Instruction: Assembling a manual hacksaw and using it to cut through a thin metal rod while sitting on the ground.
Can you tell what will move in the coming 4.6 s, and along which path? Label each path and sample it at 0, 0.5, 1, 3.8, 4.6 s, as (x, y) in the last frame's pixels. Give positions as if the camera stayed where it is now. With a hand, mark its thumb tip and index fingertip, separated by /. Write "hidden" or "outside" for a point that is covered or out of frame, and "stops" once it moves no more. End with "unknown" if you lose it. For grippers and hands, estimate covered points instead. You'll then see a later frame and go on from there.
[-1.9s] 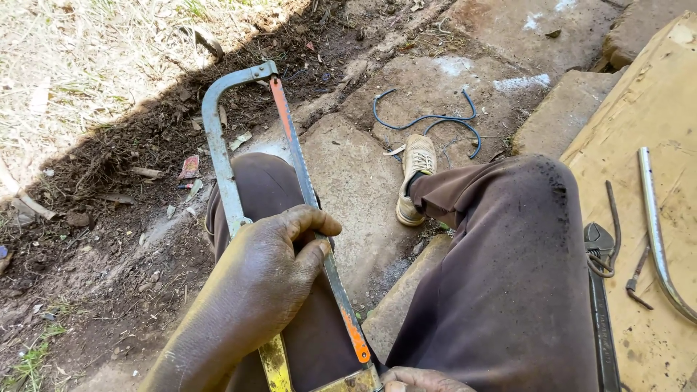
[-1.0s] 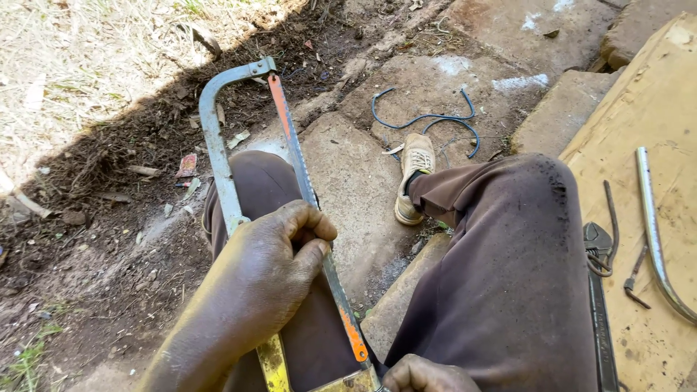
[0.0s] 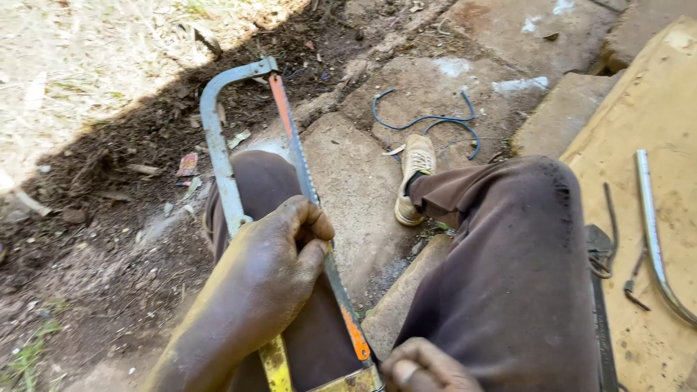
hacksaw with grey and yellow frame and orange blade: (236, 221) (236, 220) (231, 223) (234, 236) (216, 235)
left hand: (319, 250)/(326, 246) (320, 247)/(330, 224) (319, 251)/(330, 232) (321, 253)/(350, 242) (310, 252)/(341, 239)
right hand: (395, 376)/(382, 378) (392, 374)/(382, 382) (388, 375)/(375, 380) (398, 360)/(396, 353) (405, 352)/(397, 342)

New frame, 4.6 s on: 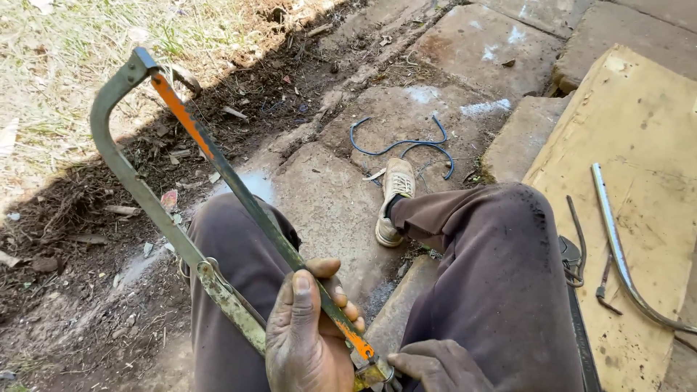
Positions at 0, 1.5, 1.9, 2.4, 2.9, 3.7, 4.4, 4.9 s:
hacksaw with grey and yellow frame and orange blade: (207, 270) (238, 261) (211, 267) (209, 261) (207, 270) (198, 277) (286, 209) (267, 185)
left hand: (301, 280)/(330, 265) (325, 273)/(355, 262) (307, 272)/(336, 261) (296, 277)/(329, 263) (308, 269)/(334, 258) (299, 271)/(324, 255) (346, 260)/(356, 228) (272, 221)/(323, 237)
right hand: (400, 372)/(391, 363) (421, 366)/(415, 351) (390, 375)/(400, 365) (408, 365)/(415, 389) (376, 370)/(389, 354) (372, 391)/(389, 346) (409, 352)/(399, 363) (372, 348)/(373, 351)

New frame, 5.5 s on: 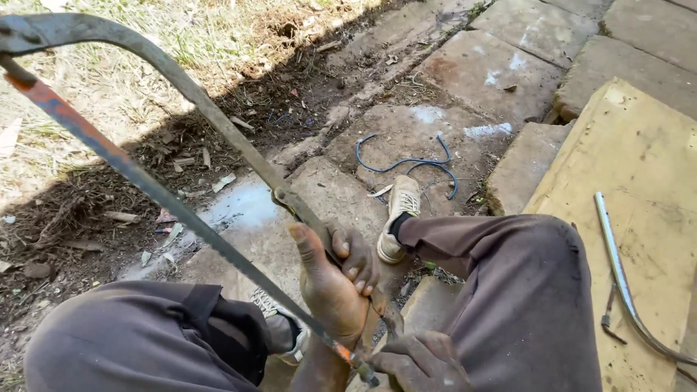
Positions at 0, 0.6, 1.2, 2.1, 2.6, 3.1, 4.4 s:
hacksaw with grey and yellow frame and orange blade: (285, 198) (313, 235) (336, 217) (349, 231) (355, 237) (358, 237) (416, 269)
red-handled pliers: hidden hidden hidden (532, 377) outside outside (438, 316)
left hand: (293, 235)/(340, 255) (302, 237)/(356, 234) (395, 298)/(392, 271) unknown
right hand: (377, 371)/(373, 359) (427, 330)/(421, 322) (453, 283)/(444, 269) (651, 337)/(634, 328) outside outside (459, 320)/(458, 298)

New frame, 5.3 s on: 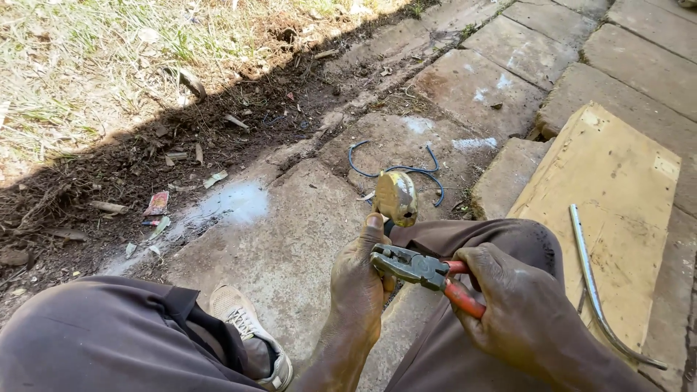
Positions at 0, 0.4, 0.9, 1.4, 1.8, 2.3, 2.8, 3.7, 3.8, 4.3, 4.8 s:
hacksaw with grey and yellow frame and orange blade: (392, 205) (342, 207) (359, 214) (382, 227) (374, 223) (360, 211) (355, 213) (349, 221) (342, 230) (313, 276) (320, 286)
red-handled pliers: (436, 273) (430, 285) (466, 284) (483, 282) (476, 262) (461, 255) (456, 257) (460, 255) (461, 255) (448, 290) (448, 290)
left hand: (368, 221)/(387, 256) (352, 222)/(372, 247) (385, 232)/(400, 262) (421, 297)/(397, 233) (428, 268)/(377, 218) (409, 247)/(363, 227) (364, 218)/(377, 247) (411, 260)/(385, 252) (416, 266)/(383, 245) (415, 289)/(436, 279) (401, 294)/(424, 258)
right hand: (454, 292)/(456, 266) (444, 304)/(456, 281) (476, 299)/(474, 274) (493, 302)/(480, 265) (486, 286)/(475, 255) (463, 282)/(470, 266) (454, 282)/(458, 278) (461, 282)/(464, 267) (462, 282)/(465, 270) (458, 319)/(441, 287) (457, 312)/(438, 282)

